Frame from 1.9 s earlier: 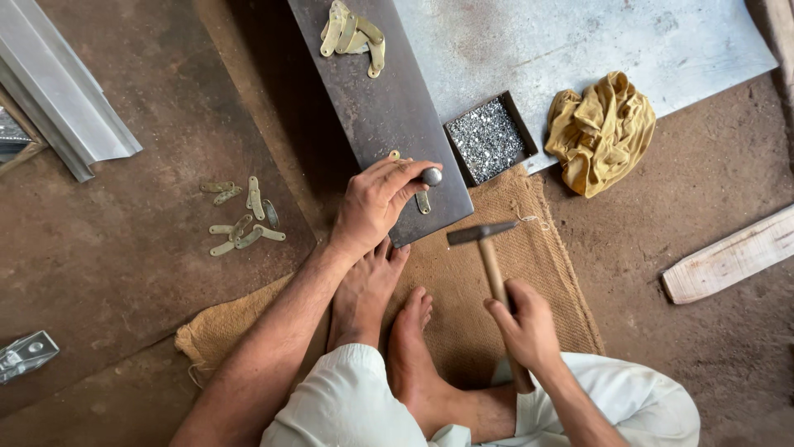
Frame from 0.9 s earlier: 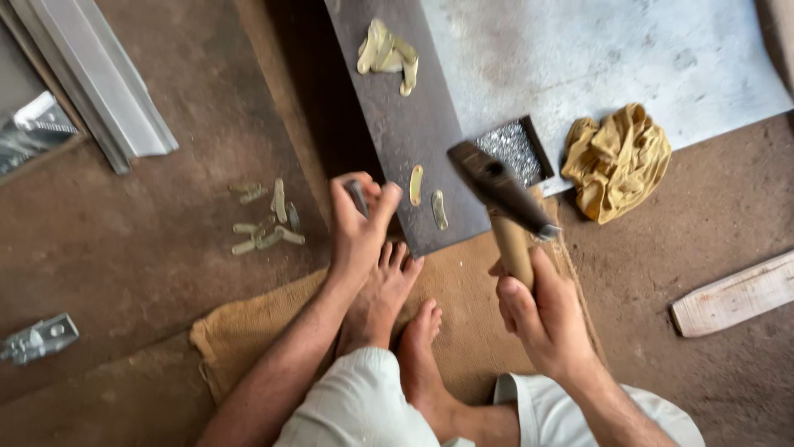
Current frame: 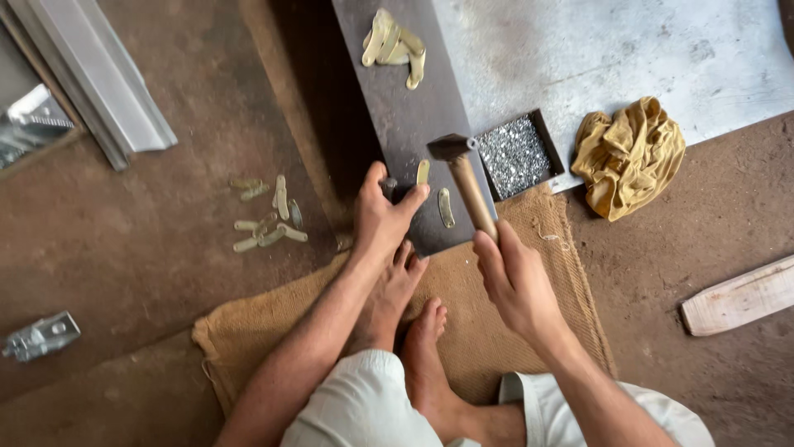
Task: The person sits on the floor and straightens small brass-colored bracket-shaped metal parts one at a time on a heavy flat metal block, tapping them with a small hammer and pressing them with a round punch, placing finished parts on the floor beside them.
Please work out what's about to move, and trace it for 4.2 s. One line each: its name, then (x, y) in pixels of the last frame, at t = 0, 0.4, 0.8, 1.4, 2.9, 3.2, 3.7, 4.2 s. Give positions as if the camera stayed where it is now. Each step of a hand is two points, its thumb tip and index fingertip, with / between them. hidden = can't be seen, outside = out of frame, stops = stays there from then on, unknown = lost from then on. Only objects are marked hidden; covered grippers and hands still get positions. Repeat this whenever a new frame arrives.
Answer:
small wooden-handled hammer: (471, 196) (487, 210) (511, 233) (504, 244) (533, 256) (527, 237) (481, 229) (489, 235)
round steel punch: (388, 186) (388, 186) (367, 205) (393, 208) (366, 206) (394, 211) (392, 204) (399, 206)
curved brass link plate: (423, 173) (422, 174) (396, 188) (438, 200) (433, 202) (437, 201) (432, 201) (438, 198)
left hand: (426, 186)/(403, 181) (424, 187)/(402, 185) (404, 204)/(393, 199) (427, 208)/(413, 209) (405, 198)/(381, 190) (430, 210)/(413, 198) (430, 211)/(415, 186) (435, 210)/(412, 185)
right hand: (484, 240)/(485, 255) (482, 235)/(485, 250) (513, 269)/(504, 275) (513, 295)/(521, 249) (533, 316)/(549, 260) (508, 288)/(527, 243) (514, 289)/(515, 241) (510, 285)/(519, 244)

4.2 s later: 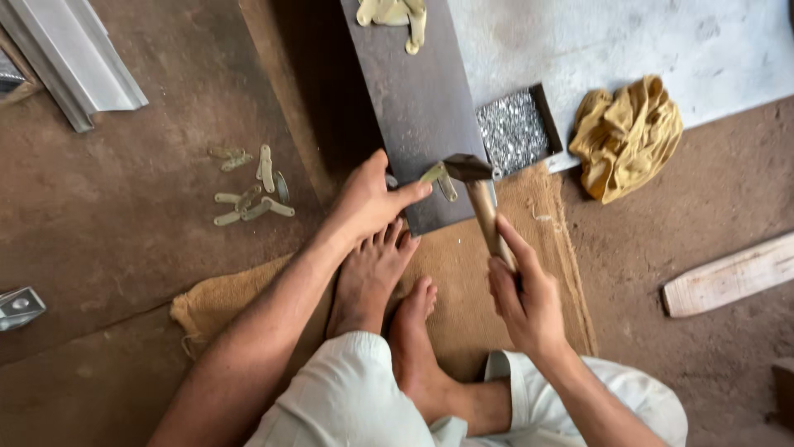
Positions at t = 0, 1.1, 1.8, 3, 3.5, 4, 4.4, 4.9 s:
small wooden-handled hammer: (485, 214) (488, 209) (470, 215) (479, 320) stops
round steel punch: (391, 181) (393, 185) (394, 186) (205, 228) (206, 201) (206, 174) (256, 210) (321, 256)
curved brass link plate: (432, 174) (433, 178) (427, 181) (399, 80) stops
curved brass link plate: (236, 161) (236, 161) (236, 161) (236, 161) (228, 159) (233, 163) (406, 290) (443, 214)
curved brass link plate: (225, 151) (225, 151) (225, 151) (225, 151) (268, 177) (326, 210) (388, 246) (357, 243)
left hand: (428, 186)/(405, 159) (429, 190)/(403, 175) (429, 189)/(402, 172) (234, 211)/(222, 203) (226, 163)/(214, 150) (242, 174)/(231, 170) (388, 266)/(388, 262) (360, 256)/(343, 244)
right hand: (503, 266)/(514, 224) (502, 268)/(509, 220) (498, 275)/(505, 233) (516, 146)/(512, 140) (441, 187)/(444, 175) (415, 241)/(418, 221) (417, 274)/(405, 255) (447, 215)/(452, 194)

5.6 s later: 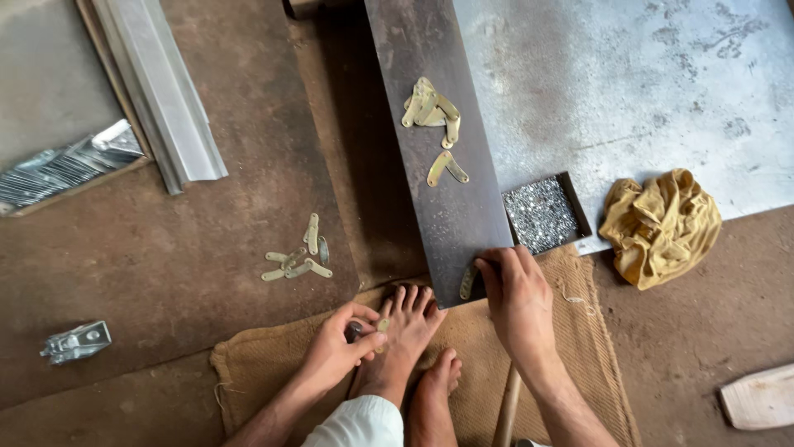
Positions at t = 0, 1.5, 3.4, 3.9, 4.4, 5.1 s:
small wooden-handled hammer: (512, 385) (512, 385) (553, 346) (533, 347) (512, 349) (495, 264)
round steel punch: (354, 332) (338, 322) (484, 232) (482, 227) (479, 222) (410, 216)
curved brass link plate: (468, 282) (474, 258) (469, 251) stops
curved brass link plate: (382, 325) (368, 311) hidden hidden hidden (443, 217)
left hand: (381, 337)/(375, 325) (371, 323)/(368, 313) (486, 243)/(486, 223) unknown
right hand: (483, 263)/(489, 257) (478, 261)/(479, 241) (519, 386)/(520, 384) unknown

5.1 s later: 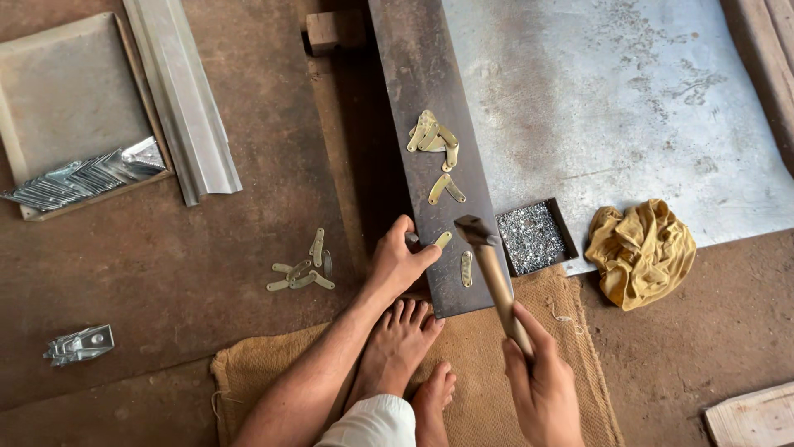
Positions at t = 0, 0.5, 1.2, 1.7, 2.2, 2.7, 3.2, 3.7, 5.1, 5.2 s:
small wooden-handled hammer: (495, 279) (503, 280) (544, 330) (526, 310) (508, 298) (517, 324) (610, 349) (542, 330) (538, 302) (505, 284)
round steel punch: (412, 240) (412, 240) (424, 260) (418, 258) (418, 256) (391, 234) (476, 247) (392, 246) (422, 253) (422, 253)
curved brass link plate: (443, 241) (441, 240) (460, 258) stops
left hand: (437, 248)/(418, 238) (437, 246)/(416, 238) (450, 266)/(440, 262) (450, 263)/(435, 261) (450, 262)/(431, 261) (433, 229)/(418, 225) (475, 258)/(480, 239) (428, 250)/(408, 242) (448, 260)/(429, 255) (449, 259)/(429, 252)
right hand: (511, 350)/(524, 310) (511, 336)/(521, 293) (548, 403)/(561, 365) (534, 388)/(547, 346) (518, 371)/(530, 331) (520, 389)/(534, 348) (573, 415)/(605, 378) (545, 406)/(564, 361) (552, 365)/(561, 324) (543, 364)/(548, 323)

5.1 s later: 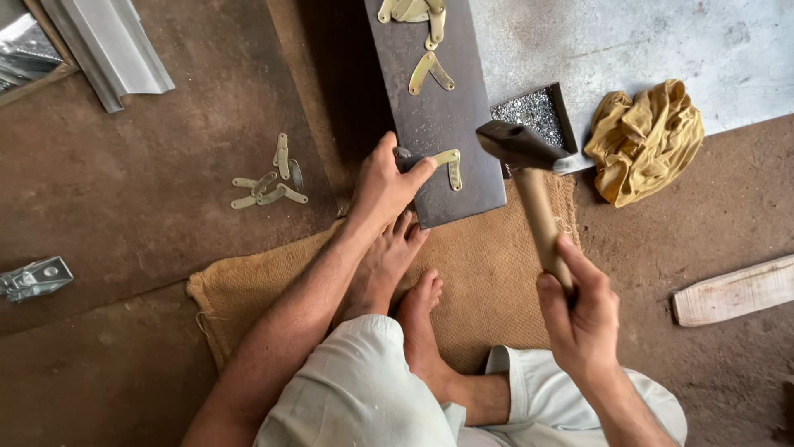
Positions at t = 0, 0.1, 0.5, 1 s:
small wooden-handled hammer: (536, 205) (495, 186) (522, 219) (540, 193)
right hand: (543, 269)/(556, 226) (532, 268)/(541, 225) (510, 277)/(528, 238) (528, 273)/(540, 233)

